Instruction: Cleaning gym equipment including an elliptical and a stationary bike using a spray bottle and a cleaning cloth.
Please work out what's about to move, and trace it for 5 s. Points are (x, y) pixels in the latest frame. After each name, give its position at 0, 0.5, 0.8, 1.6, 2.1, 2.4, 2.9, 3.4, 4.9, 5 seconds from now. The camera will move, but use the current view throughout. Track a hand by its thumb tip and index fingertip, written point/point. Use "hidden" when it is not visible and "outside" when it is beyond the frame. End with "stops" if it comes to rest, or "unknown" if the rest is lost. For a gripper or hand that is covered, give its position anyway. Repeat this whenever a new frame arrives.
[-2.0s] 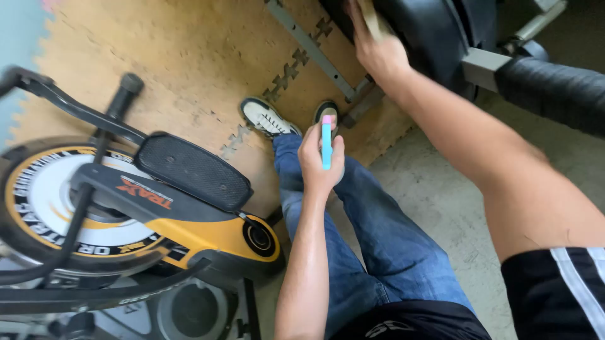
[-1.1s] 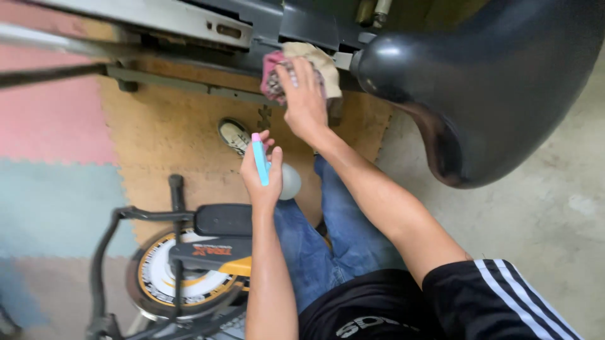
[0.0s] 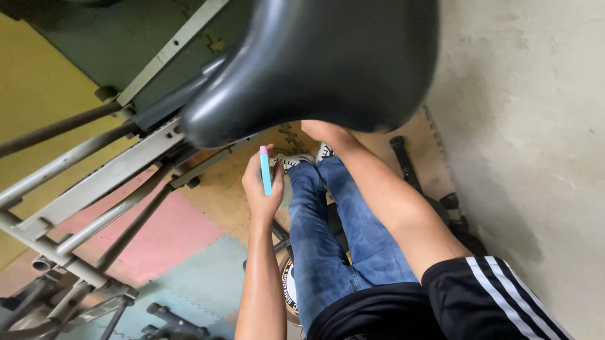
spray bottle with blue and pink nozzle: (267, 175) (352, 141) (349, 127) (291, 150) (299, 112) (313, 102) (328, 91) (328, 92) (261, 147) (273, 141)
pink and beige checkered cloth: (321, 104) (371, 113) (365, 120) (315, 72) (332, 31) (329, 32) (316, 42) (327, 57) (310, 73) (295, 82)
left hand: (277, 164)/(269, 145) (362, 131)/(361, 122) (354, 119)/(354, 119) (293, 125)/(295, 108) (305, 109)/(312, 94) (320, 101)/(323, 91) (334, 91)/(336, 78) (333, 91)/(336, 78) (261, 140)/(261, 134) (279, 137)/(278, 124)
right hand: (305, 117)/(300, 109) (376, 124)/(378, 101) (372, 130)/(372, 111) (286, 98)/(298, 74) (325, 49)/(338, 30) (320, 52)/(329, 31) (323, 46)/(307, 48) (333, 55)/(316, 49) (318, 77)/(301, 69) (302, 89)/(290, 81)

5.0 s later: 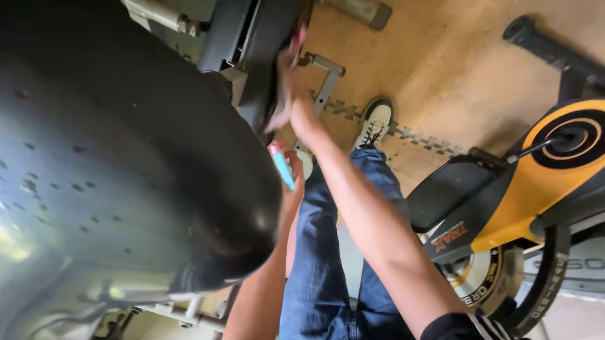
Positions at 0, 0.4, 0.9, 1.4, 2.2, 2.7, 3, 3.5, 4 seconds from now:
spray bottle with blue and pink nozzle: (285, 168) (289, 178) (288, 185) (281, 156) (282, 143) (281, 147) (283, 143) (280, 148) (294, 133)
pink and beige checkered cloth: (285, 76) (279, 95) (274, 115) (283, 78) (290, 67) (286, 89) (285, 91) (285, 78) (311, 65)
left hand: (291, 159)/(283, 145) (291, 165)/(287, 158) (296, 181)/(290, 166) (296, 152)/(292, 143) (298, 142)/(287, 130) (293, 143)/(282, 134) (296, 140)/(283, 127) (294, 145)/(275, 126) (308, 124)/(298, 113)
right hand: (296, 79)/(282, 75) (285, 99)/(278, 109) (279, 116)/(278, 105) (289, 80)/(282, 84) (293, 71)/(292, 62) (290, 78)/(293, 65) (286, 87)/(286, 78) (290, 80)/(282, 69) (332, 68)/(317, 63)

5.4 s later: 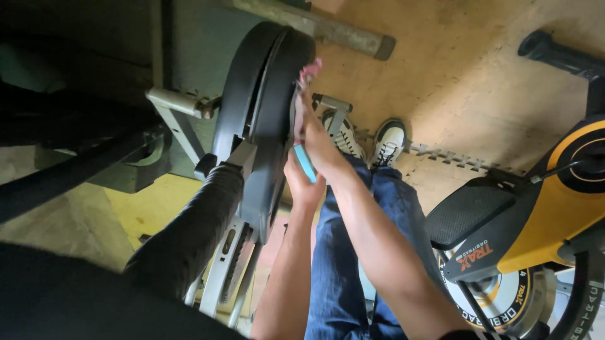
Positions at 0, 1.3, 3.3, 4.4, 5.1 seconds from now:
spray bottle with blue and pink nozzle: (305, 163) (306, 153) (285, 321) outside outside
pink and beige checkered cloth: (303, 91) (274, 71) hidden (160, 338) outside
left hand: (322, 161)/(304, 141) (317, 143)/(307, 125) (289, 307)/(265, 294) outside outside
right hand: (304, 104)/(291, 92) (277, 84)/(274, 58) (263, 174)/(253, 162) outside/(193, 303) outside

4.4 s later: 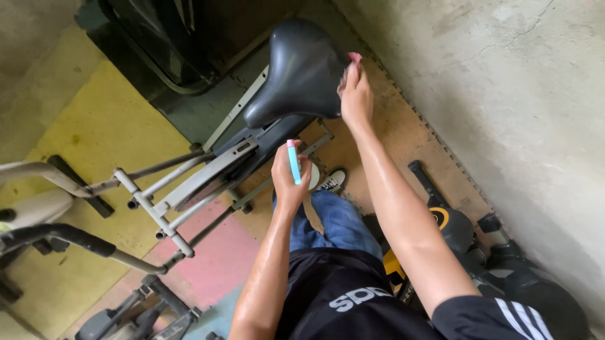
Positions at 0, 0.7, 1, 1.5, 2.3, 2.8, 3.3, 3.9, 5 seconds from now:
spray bottle with blue and pink nozzle: (296, 165) (256, 154) (224, 148) (225, 141) (405, 181) (516, 248) (572, 295) outside outside
pink and beige checkered cloth: (351, 68) (344, 71) (275, 111) (283, 115) (472, 211) (556, 277) (550, 336) outside (602, 319)
left hand: (302, 158)/(297, 142) (264, 152)/(263, 131) (236, 148)/(234, 127) (233, 142)/(240, 124) (409, 188)/(429, 178) (517, 255)/(540, 252) (576, 306)/(579, 303) outside outside
right hand: (351, 68)/(346, 76) (334, 93)/(356, 74) (268, 131)/(288, 107) (293, 142)/(290, 118) (459, 225)/(474, 212) (543, 287)/(559, 279) (537, 339)/outside outside outside/(595, 323)

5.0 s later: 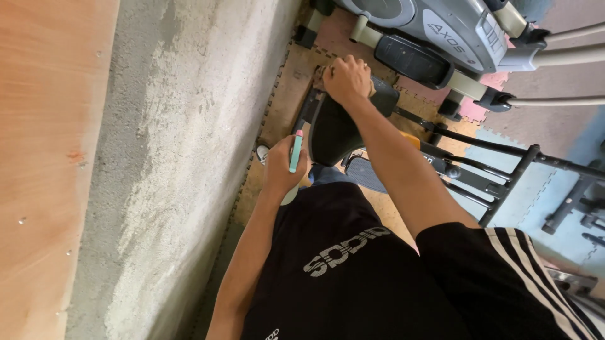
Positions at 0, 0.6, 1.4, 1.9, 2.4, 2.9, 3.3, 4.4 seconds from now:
spray bottle with blue and pink nozzle: (295, 156) (273, 135) (293, 136) (325, 135) (334, 133) (325, 131) (318, 135) (280, 154)
pink and beige checkered cloth: (326, 76) (342, 78) (351, 75) (358, 105) (362, 110) (354, 80) (352, 90) (325, 108)
left hand: (303, 150)/(300, 139) (281, 129)/(283, 121) (301, 134)/(303, 127) (331, 133)/(330, 122) (339, 135)/(336, 118) (327, 130)/(324, 126) (320, 136)/(319, 116) (286, 151)/(282, 135)
right hand: (325, 73)/(333, 71) (323, 95)/(322, 76) (343, 83)/(364, 63) (345, 121)/(362, 95) (362, 116)/(377, 97) (357, 93)/(369, 75) (349, 105)/(368, 77) (307, 135)/(313, 125)

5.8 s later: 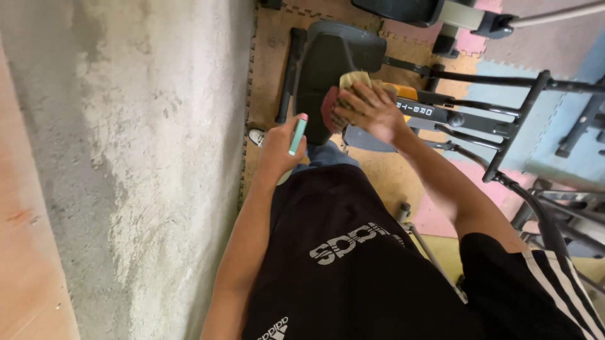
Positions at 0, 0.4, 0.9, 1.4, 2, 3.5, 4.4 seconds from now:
spray bottle with blue and pink nozzle: (297, 138) (324, 131) (323, 128) (316, 144) (288, 178) (294, 142) (284, 140)
pink and beige checkered cloth: (348, 100) (365, 84) (364, 87) (383, 93) (356, 101) (306, 103) (308, 94)
left hand: (304, 138)/(304, 115) (328, 132)/(330, 106) (329, 130)/(326, 102) (322, 145)/(324, 121) (295, 176)/(293, 155) (295, 136)/(294, 137) (285, 132)/(283, 131)
right hand: (352, 115)/(333, 110) (364, 81)/(372, 83) (361, 103)/(369, 79) (360, 93)/(403, 95) (338, 101)/(342, 96) (315, 113)/(305, 98) (312, 106)/(301, 98)

